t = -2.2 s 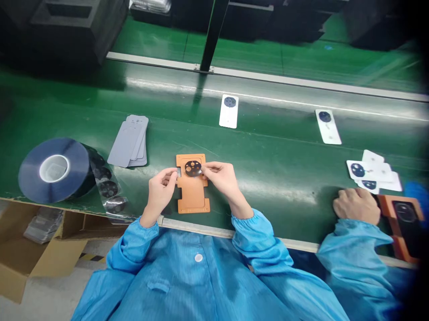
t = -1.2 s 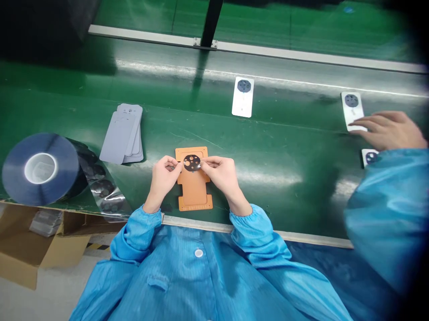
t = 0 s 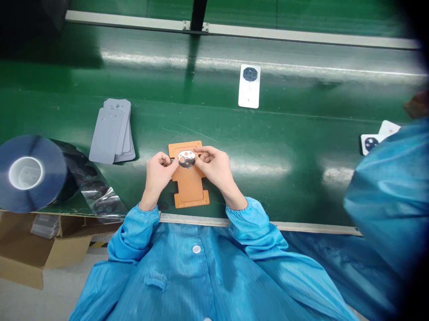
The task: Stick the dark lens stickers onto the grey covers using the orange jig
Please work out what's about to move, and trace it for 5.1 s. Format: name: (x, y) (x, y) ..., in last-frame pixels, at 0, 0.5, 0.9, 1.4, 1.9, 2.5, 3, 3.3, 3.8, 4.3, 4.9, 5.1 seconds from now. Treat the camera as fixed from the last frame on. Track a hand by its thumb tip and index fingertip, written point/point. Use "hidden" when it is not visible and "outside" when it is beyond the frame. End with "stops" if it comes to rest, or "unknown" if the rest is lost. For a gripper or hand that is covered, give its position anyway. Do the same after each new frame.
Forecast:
dark round lens sticker: (187, 159) (187, 159) (186, 159) (186, 161) (184, 159) hidden hidden hidden hidden hidden hidden (165, 163)
grey phone cover with white back: (105, 136) (105, 136) (105, 136) (105, 136) (105, 136) (172, 164) (189, 175) (188, 175) (184, 172) (183, 173) (180, 178) (167, 181)
left hand: (178, 160)/(169, 165) (178, 160)/(168, 167) (177, 161)/(168, 167) (176, 161)/(166, 168) (130, 162)/(113, 149) (163, 192)/(173, 184) (195, 210)/(198, 192) (187, 206)/(197, 195) (188, 206)/(197, 197) (188, 207)/(197, 196) (173, 193)/(170, 179) (163, 184)/(155, 169)
right hand: (195, 159)/(193, 153) (199, 158)/(199, 154) (197, 159)/(198, 157) (202, 158)/(202, 154) (202, 158)/(201, 157) (201, 158)/(193, 147) (192, 172)/(190, 145) (192, 167)/(190, 148) (175, 183)/(176, 155) (180, 180)/(180, 156) (186, 194)/(180, 173) (180, 206)/(170, 190)

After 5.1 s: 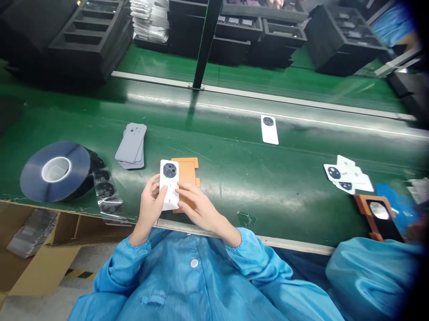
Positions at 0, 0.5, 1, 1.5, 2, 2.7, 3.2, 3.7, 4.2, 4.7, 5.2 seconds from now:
dark round lens sticker: (170, 170) (175, 171) (199, 114) (203, 113) (213, 114) stops
grey phone cover with white back: (170, 185) (175, 186) (197, 123) (202, 121) (213, 122) stops
dark round lens sticker: hidden hidden hidden hidden (128, 197) (130, 196) (126, 197) (139, 194) (179, 184) (185, 179) (186, 170)
clear sticker backing strip: (107, 195) (107, 195) (107, 195) (113, 204) (124, 192) (127, 190) (126, 188) (110, 185) stops
left hand: (167, 185)/(161, 175) (167, 185)/(164, 177) (94, 197)/(93, 191) (110, 198)/(114, 194) (135, 200)/(136, 188) (135, 194)/(137, 192) (126, 198)/(129, 199) (128, 199)/(128, 202) (174, 185)/(171, 187) (179, 178)/(176, 181) (177, 171)/(174, 173)
right hand: (179, 204)/(172, 191) (182, 197)/(183, 192) (199, 129)/(201, 124) (201, 126)/(206, 122) (133, 199)/(137, 201) (144, 192)/(136, 195) (145, 191)/(137, 193) (151, 183)/(149, 184) (187, 179)/(187, 178) (190, 175)/(191, 178) (192, 168)/(192, 172)

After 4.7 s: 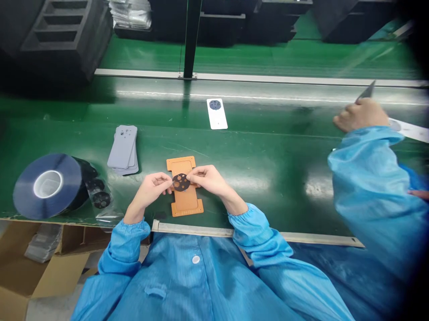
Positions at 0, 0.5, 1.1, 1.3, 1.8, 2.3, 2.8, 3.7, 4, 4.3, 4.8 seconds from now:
dark round lens sticker: (181, 182) (182, 172) stops
left hand: (174, 182)/(172, 185) (172, 174)/(169, 176) (174, 172)/(169, 176) (175, 172)/(169, 176) (176, 173)/(169, 176) (176, 174)/(169, 176) (173, 173)/(167, 179) (133, 156)/(114, 147) (144, 165)/(140, 156) (172, 186)/(176, 177) (172, 186)/(176, 174)
right hand: (186, 178)/(187, 180) (188, 169)/(188, 172) (187, 169)/(188, 173) (188, 169)/(189, 172) (188, 170)/(190, 172) (188, 168)/(192, 169) (190, 167)/(196, 168) (178, 178)/(176, 172) stops

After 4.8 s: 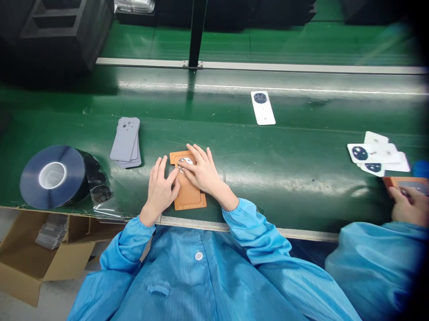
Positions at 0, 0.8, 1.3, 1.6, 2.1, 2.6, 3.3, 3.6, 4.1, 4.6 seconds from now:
grey phone cover with white back: (125, 140) (125, 140) (125, 140) (122, 141) (170, 165) (189, 186) (187, 185) (186, 188) (183, 190) (183, 190)
left hand: (175, 180)/(179, 168) (174, 180)/(179, 169) (149, 169)/(143, 160) (125, 149)/(112, 151) (150, 174)/(145, 168) (188, 209)/(189, 193) (189, 209)/(188, 192) stops
right hand: (183, 169)/(178, 165) (186, 156)/(185, 155) (187, 151)/(185, 150) (194, 148)/(193, 148) (192, 152)/(189, 141) (186, 168)/(180, 159) (188, 164)/(186, 157) (183, 180)/(180, 162) (180, 194)/(179, 170) (191, 191)/(195, 171)

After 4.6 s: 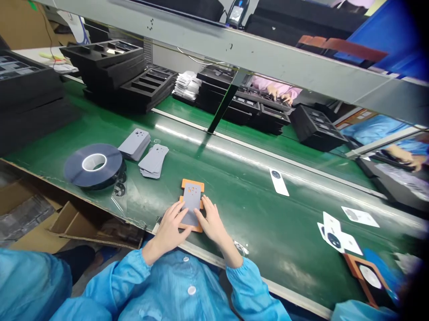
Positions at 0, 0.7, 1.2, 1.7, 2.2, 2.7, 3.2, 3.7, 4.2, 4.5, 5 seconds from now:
dark round lens sticker: hidden (180, 178) (217, 149) (239, 158) stops
grey phone cover with white back: (192, 204) (180, 191) (216, 155) (239, 164) stops
dark round lens sticker: hidden hidden hidden hidden hidden (136, 195) (148, 189) (194, 195) (190, 189) stops
clear sticker backing strip: (120, 191) (120, 191) (120, 191) (120, 191) (131, 196) (136, 188) (133, 183) stops
left hand: (190, 226)/(190, 208) (181, 188)/(170, 178) outside/(183, 257) (142, 193)/(147, 205) (134, 200)/(131, 195) (141, 193)/(142, 191) (140, 186)/(140, 189) (180, 195)/(181, 197) (184, 200)/(186, 191) stops
right hand: (195, 210)/(200, 197) (190, 199)/(188, 191) (217, 161)/(216, 160) (197, 167)/(198, 166) (131, 196)/(133, 193) (149, 200)/(140, 196) (161, 193)/(158, 191) (198, 193)/(197, 191) (195, 189)/(193, 187) stops

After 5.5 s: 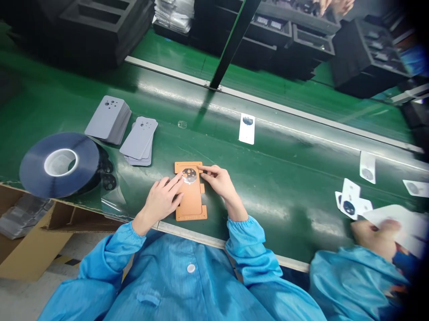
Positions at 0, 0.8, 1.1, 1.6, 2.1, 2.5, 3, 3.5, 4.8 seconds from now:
dark round lens sticker: (189, 176) (187, 175) (187, 175) hidden hidden hidden hidden (168, 182) (199, 117)
grey phone cover with white back: (139, 139) (139, 141) (165, 164) (192, 187) (191, 190) (187, 186) (186, 188) (169, 199) (198, 125)
left hand: (181, 193)/(185, 179) (145, 167)/(149, 161) (156, 183)/(165, 180) (192, 220)/(197, 206) (188, 218)/(196, 206) (190, 219)/(195, 210) (188, 219)/(196, 205) (169, 192)/(168, 184) outside/(17, 265)
right hand: (201, 173)/(198, 167) (215, 174)/(210, 171) (212, 175)/(205, 169) (201, 183)/(197, 161) (199, 182)/(194, 166) (177, 199)/(178, 176) (186, 188)/(189, 171) (185, 207)/(179, 197) (198, 132)/(199, 129)

